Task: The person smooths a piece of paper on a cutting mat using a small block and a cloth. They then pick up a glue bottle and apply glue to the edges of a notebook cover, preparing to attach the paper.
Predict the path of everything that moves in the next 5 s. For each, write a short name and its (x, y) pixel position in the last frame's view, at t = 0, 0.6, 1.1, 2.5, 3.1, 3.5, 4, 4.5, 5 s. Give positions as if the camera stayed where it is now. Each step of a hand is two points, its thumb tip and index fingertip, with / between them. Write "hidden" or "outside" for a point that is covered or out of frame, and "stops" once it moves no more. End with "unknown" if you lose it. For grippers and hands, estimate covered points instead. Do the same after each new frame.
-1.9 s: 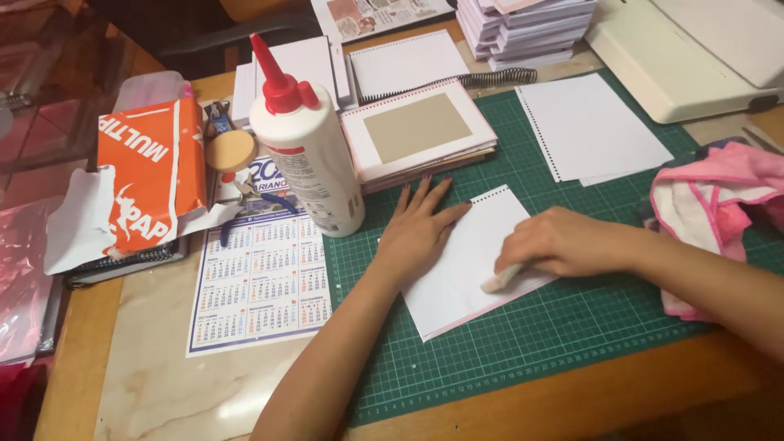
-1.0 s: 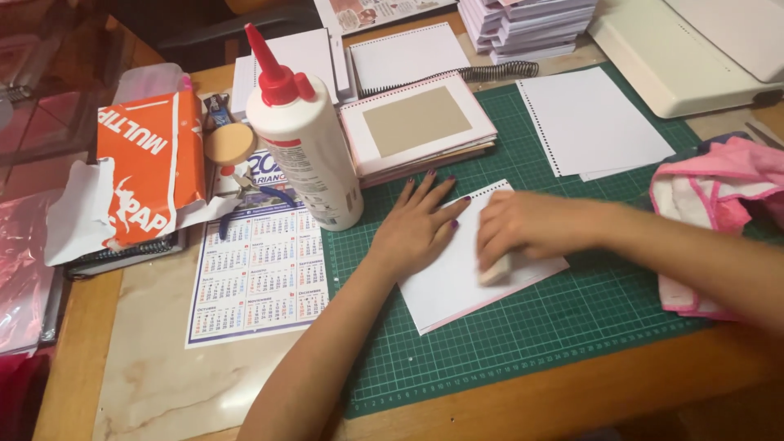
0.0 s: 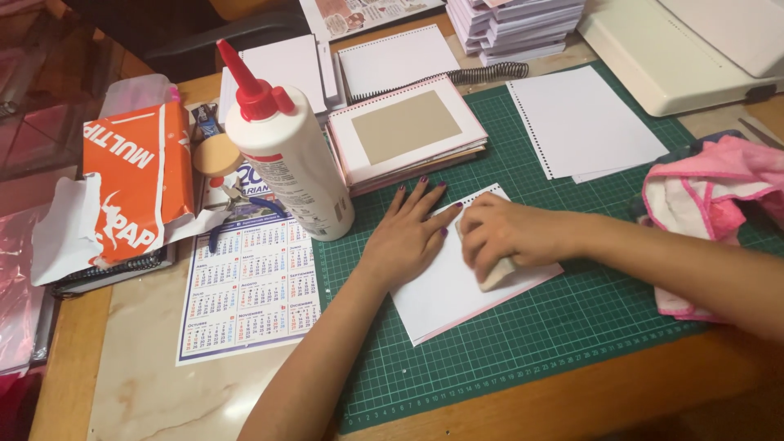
small beige smoothing block: (486, 255) (483, 256) (481, 197) (529, 245) (519, 171) (503, 161) (504, 201) (486, 246) (435, 266)
left hand: (443, 231)/(459, 208) (444, 232)/(458, 209) (448, 232)/(459, 210) (451, 230)/(458, 206) (454, 223)/(455, 205) (484, 261)/(478, 214) (552, 288)/(542, 234) (596, 320)/(559, 266) (598, 316)/(557, 273)
right hand: (483, 256)/(484, 283) (478, 259)/(478, 282) (498, 194)/(478, 195) (544, 249)/(523, 239) (508, 148)/(492, 164) (500, 149)/(489, 137) (526, 197)/(503, 188) (498, 265)/(473, 286) (447, 297)/(424, 308)

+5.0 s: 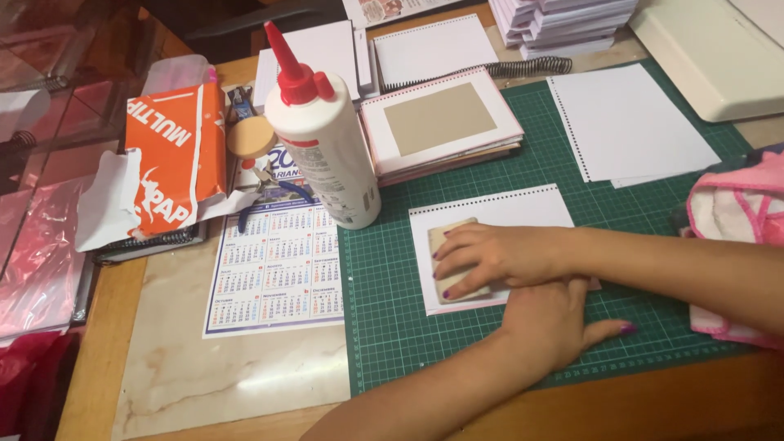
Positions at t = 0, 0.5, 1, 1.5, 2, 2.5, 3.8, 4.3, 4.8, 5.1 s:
small beige smoothing block: (459, 261) (473, 259) (458, 258) (477, 251) (478, 238) (443, 244) (437, 239) (465, 254) (452, 259) (438, 266)
left hand: (627, 326)/(586, 278) (622, 322)/(586, 271) (623, 321)/(582, 255) (619, 322)/(584, 287) (617, 321)/(576, 257) (617, 320)/(568, 263) (620, 320)/(574, 250) (620, 324)/(591, 281) (616, 317)/(594, 272) (614, 318)/(575, 251)
right hand: (469, 293)/(445, 302) (480, 284)/(462, 300) (448, 290)/(442, 296) (473, 279)/(462, 287) (474, 264)/(463, 272) (438, 274)/(426, 275) (433, 264)/(427, 260) (462, 278)/(447, 287) (445, 286)/(438, 290) (432, 294)/(426, 300)

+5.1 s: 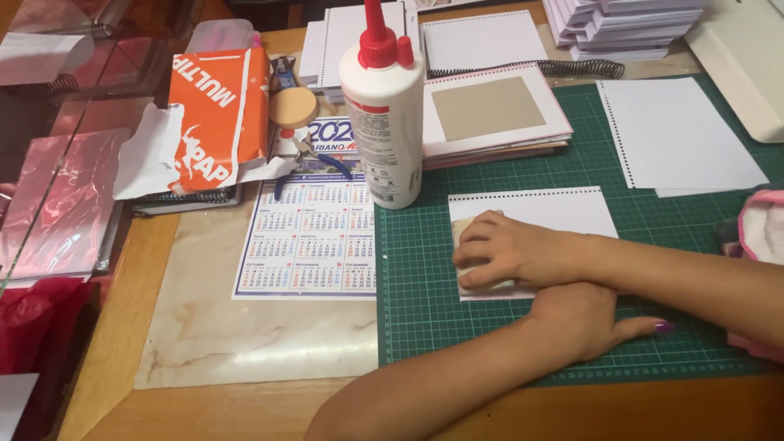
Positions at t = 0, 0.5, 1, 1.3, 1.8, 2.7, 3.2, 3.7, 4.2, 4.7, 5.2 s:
small beige smoothing block: (483, 254) (525, 189) (664, 203) outside (775, 189) (591, 256) (614, 254) (628, 252) (655, 254) (670, 256) (676, 263)
pink and green patterned cloth: (763, 251) (763, 251) (763, 251) (763, 251) outside outside stops
left hand: (660, 323)/(618, 255) (659, 306)/(622, 239) (609, 258)/(595, 257) (726, 251)/(694, 225) (759, 321)/(757, 318) (552, 227)/(555, 194) (553, 230)/(556, 196) (555, 231)/(557, 196) (554, 230)/(555, 196) (551, 229)/(560, 192) (550, 230)/(559, 190)
right hand: (474, 280)/(466, 286) (528, 199)/(529, 159) (673, 198)/(645, 134) outside outside (586, 279)/(568, 299) (611, 278)/(592, 297) (631, 278)/(613, 294) (664, 276)/(640, 294) (672, 271)/(651, 292) (707, 256)/(662, 281)

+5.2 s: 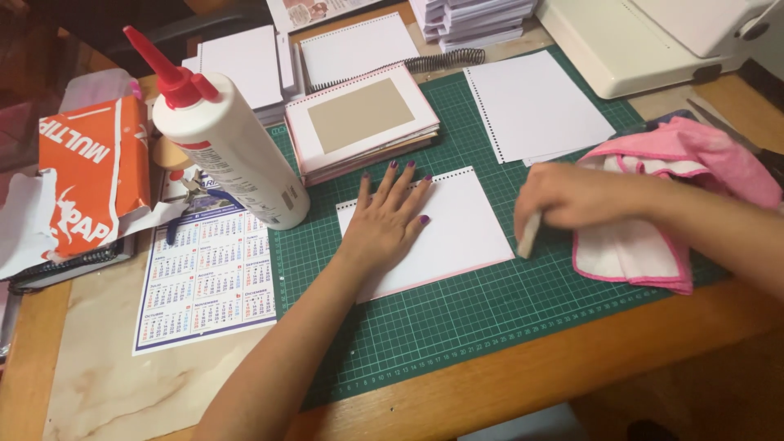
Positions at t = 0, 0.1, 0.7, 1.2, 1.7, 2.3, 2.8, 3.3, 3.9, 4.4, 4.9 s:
small beige smoothing block: (532, 225) (534, 208) (694, 196) (731, 219) (639, 226) (758, 148) (585, 172) (588, 180) (588, 180) hidden hidden
pink and green patterned cloth: (664, 190) (664, 190) (649, 199) (659, 199) (657, 183) (647, 226) (641, 269) (628, 241) (736, 208) (664, 201) (612, 179)
left hand: (426, 218)/(430, 178) (428, 217)/(430, 177) (584, 203)/(581, 171) (659, 227)/(616, 204) (583, 190)/(592, 186) (579, 201)/(586, 204) (593, 224)/(601, 224) (567, 204)/(618, 202) (715, 315)/(708, 241) (434, 232)/(443, 215) (427, 246)/(438, 219)
right hand: (553, 214)/(521, 245) (557, 199)/(513, 209) (700, 188)/(676, 142) (738, 209)/(728, 166) (639, 235)/(621, 204) (772, 141)/outside (576, 166)/(561, 143) (590, 295)/(652, 285) outside (557, 154)/(546, 139) (514, 175)/(497, 168)

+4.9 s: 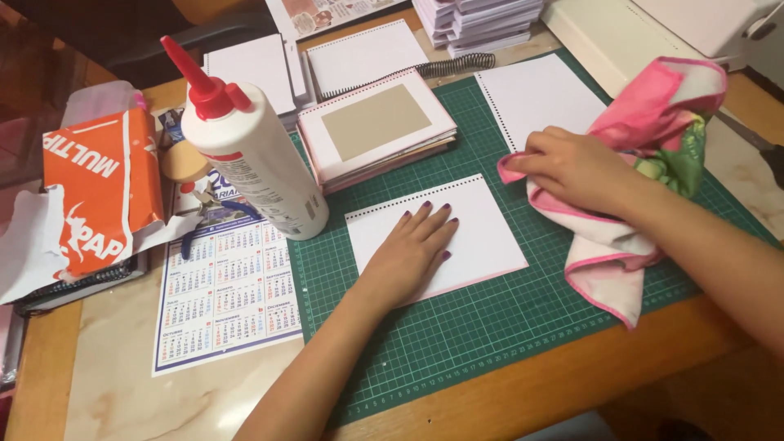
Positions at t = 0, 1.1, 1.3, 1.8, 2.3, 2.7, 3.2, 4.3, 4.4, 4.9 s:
pink and green patterned cloth: (631, 178) (612, 202) (614, 208) (623, 209) (599, 216) (623, 207) (624, 204) (606, 225) (605, 227) (599, 226)
left hand: (446, 251)/(455, 223) (449, 260)/(456, 222) (448, 261)/(455, 223) (448, 260)/(456, 223) (450, 259)/(456, 226) (447, 261)/(455, 224) (449, 261)/(455, 222) (446, 245)/(444, 212) stops
right hand: (531, 176)/(513, 169) (517, 261)/(477, 264) (560, 268)/(501, 262) (577, 262)/(530, 262) (530, 277)/(505, 276) (584, 264)/(535, 265) (581, 275)/(539, 271) (508, 277)/(485, 255) (506, 281)/(482, 261) (512, 288)/(484, 264)

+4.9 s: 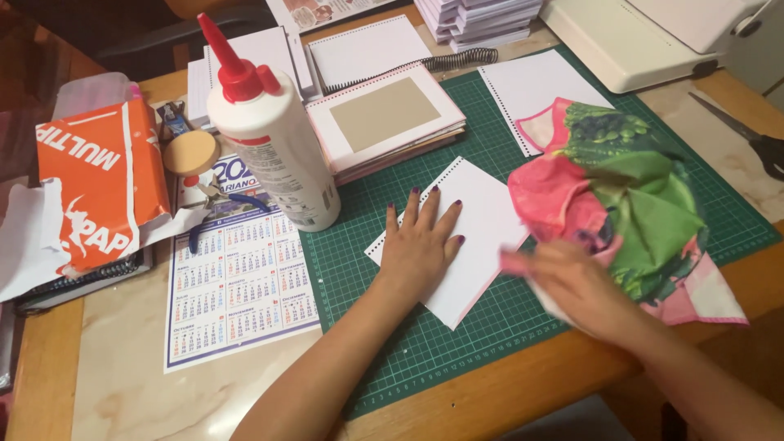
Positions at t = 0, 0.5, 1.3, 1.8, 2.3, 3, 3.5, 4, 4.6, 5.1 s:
pink and green patterned cloth: (616, 214) (597, 235) (591, 232) (583, 220) (600, 220) (596, 219) (596, 220) (615, 217) (631, 216) (631, 210)
left hand: (462, 238)/(457, 203) (461, 238)/(457, 203) (444, 226)/(455, 199) (424, 228)/(440, 209) (425, 229)/(442, 210) (427, 224)/(443, 206) (429, 223)/(445, 205) (429, 221)/(445, 202) (578, 241)/(554, 203) (547, 216)/(560, 215)
right hand: (531, 277)/(503, 255) (483, 324)/(454, 303) (459, 305)/(429, 298) (418, 282)/(399, 283) (472, 329)/(442, 330) (444, 289)/(416, 296) (465, 309)/(439, 314) (539, 275)/(502, 273) (574, 194)/(556, 163) (546, 268)/(540, 240)

